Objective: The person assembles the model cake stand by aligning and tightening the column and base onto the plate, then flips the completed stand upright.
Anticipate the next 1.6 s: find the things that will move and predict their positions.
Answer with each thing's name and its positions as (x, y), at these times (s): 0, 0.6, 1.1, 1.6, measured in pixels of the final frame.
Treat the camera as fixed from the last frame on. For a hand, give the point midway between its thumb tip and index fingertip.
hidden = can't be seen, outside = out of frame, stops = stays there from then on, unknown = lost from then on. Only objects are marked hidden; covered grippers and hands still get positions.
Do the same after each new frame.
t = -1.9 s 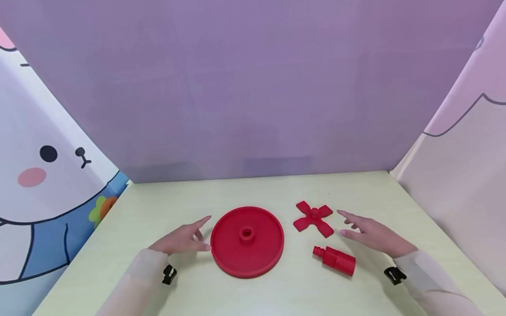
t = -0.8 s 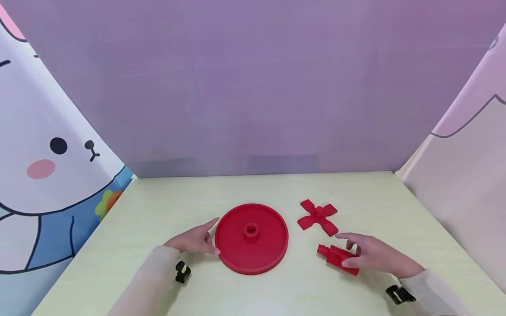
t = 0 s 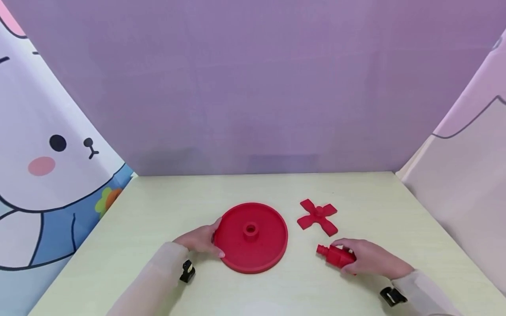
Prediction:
red threaded column: (338, 257) (334, 253) (331, 240) (315, 230)
right hand: (335, 262) (333, 258) (330, 244) (314, 234)

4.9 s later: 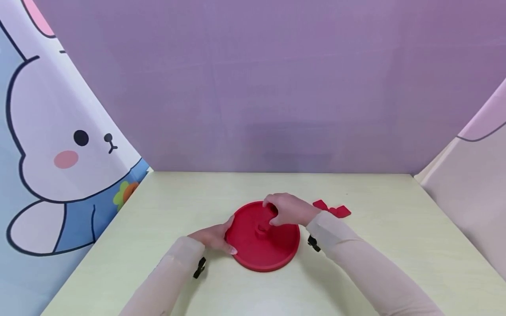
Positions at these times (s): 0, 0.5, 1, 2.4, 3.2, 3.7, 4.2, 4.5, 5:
right hand: (265, 218) (259, 215) (259, 214) (259, 213) (260, 207) (259, 212) stops

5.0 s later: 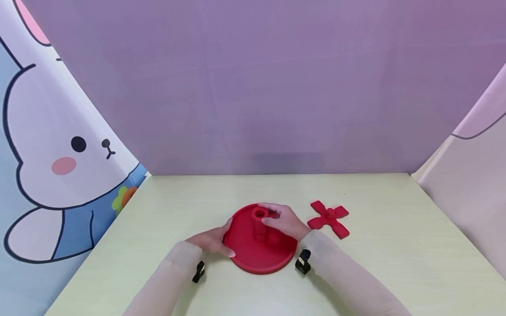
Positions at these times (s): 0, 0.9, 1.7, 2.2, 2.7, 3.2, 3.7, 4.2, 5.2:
right hand: (258, 214) (256, 214) (254, 214) (255, 215) (257, 210) (256, 216) (256, 217) (289, 208) (336, 220)

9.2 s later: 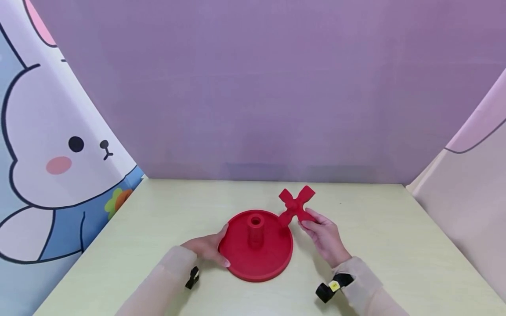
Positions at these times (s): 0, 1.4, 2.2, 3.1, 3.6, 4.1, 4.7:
red cross-shaped base: (296, 207) (264, 212) (255, 215) stops
right hand: (303, 214) (270, 222) (264, 235) (260, 215) (257, 221) (263, 212) (263, 218)

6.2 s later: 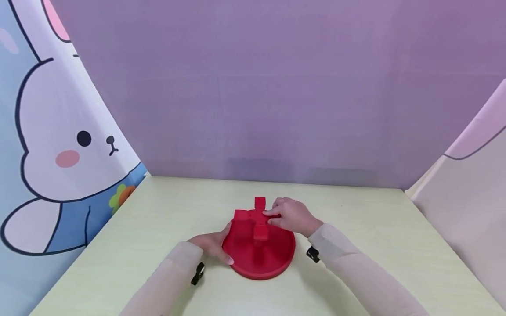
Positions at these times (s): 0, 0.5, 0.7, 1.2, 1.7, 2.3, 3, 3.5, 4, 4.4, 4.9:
red round plate: hidden (259, 244) (258, 243) (259, 244) (259, 244) (257, 245) (257, 245) (258, 248) (257, 256) (261, 254) (266, 249)
right hand: (265, 220) (260, 228) (264, 212) (266, 208) (267, 214) (267, 217) (286, 229) (284, 241) (286, 244) (291, 241) (297, 235)

